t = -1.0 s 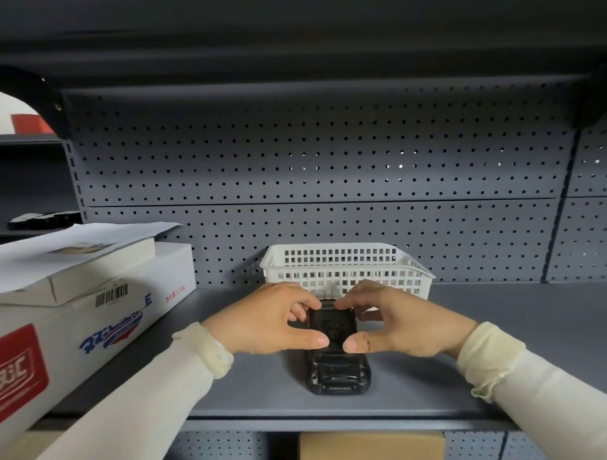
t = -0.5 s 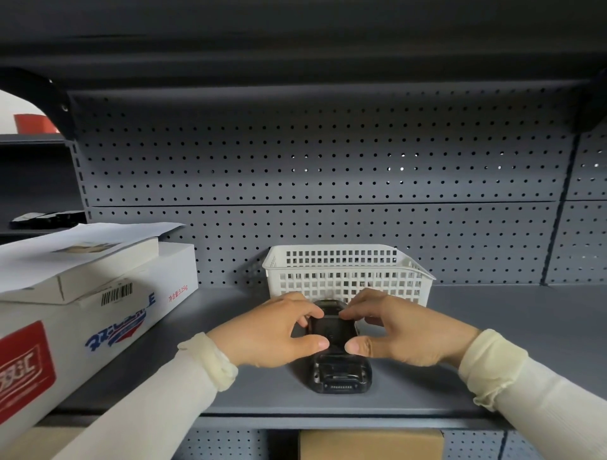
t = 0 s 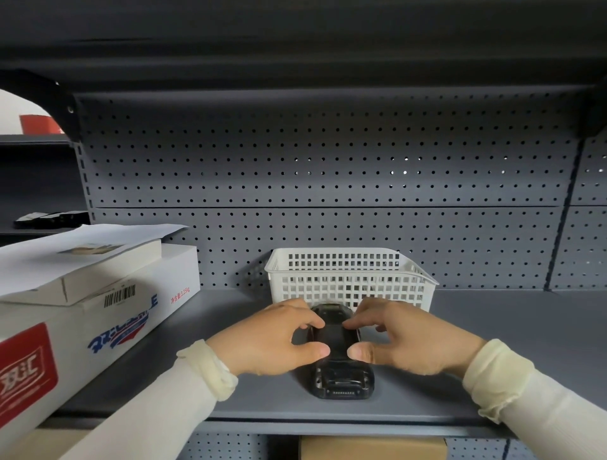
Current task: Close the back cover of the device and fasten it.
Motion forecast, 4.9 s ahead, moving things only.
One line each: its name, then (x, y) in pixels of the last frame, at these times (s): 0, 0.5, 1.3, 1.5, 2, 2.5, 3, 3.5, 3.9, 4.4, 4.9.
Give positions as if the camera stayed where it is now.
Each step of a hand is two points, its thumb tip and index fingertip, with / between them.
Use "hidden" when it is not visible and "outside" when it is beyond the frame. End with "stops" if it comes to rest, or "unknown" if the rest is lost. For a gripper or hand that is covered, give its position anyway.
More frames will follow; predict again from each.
left hand: (331, 341)/(332, 317) (323, 322)/(328, 321) (323, 328)/(324, 323) (322, 329)/(323, 323) (322, 324)/(319, 321) (323, 324)/(323, 325) (322, 323)/(322, 323) (327, 313)/(315, 326) (360, 320)/(306, 328) (373, 347)/(335, 328) (371, 345)/(336, 312)
right hand: (342, 347)/(333, 318) (345, 344)/(338, 316) (345, 347)/(344, 321) (344, 345)/(344, 320) (344, 340)/(343, 313) (345, 340)/(342, 314) (344, 340)/(341, 320) (364, 327)/(376, 349) (370, 312)/(357, 320) (375, 306)/(368, 320) (364, 320)/(365, 329)

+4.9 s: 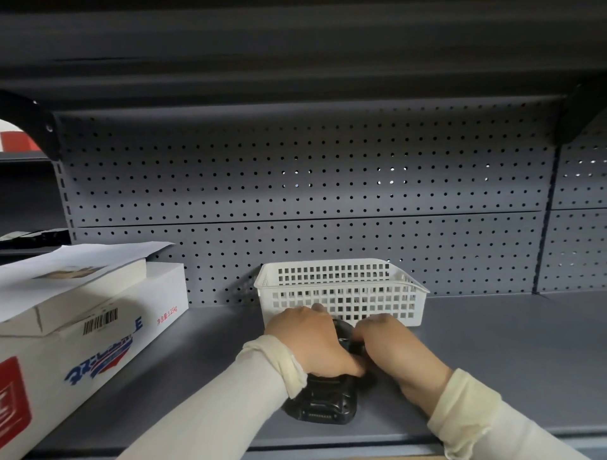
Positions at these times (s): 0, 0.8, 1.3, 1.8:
black handheld scanner: (329, 377) (316, 340) (330, 363) (336, 367)
left hand: (365, 360)/(328, 327) (315, 300)/(328, 328) (305, 327)/(310, 342) (306, 334)/(298, 350)
right hand: (356, 334)/(357, 344) (328, 326)/(318, 336) (336, 338)/(337, 345) (342, 338)/(350, 347)

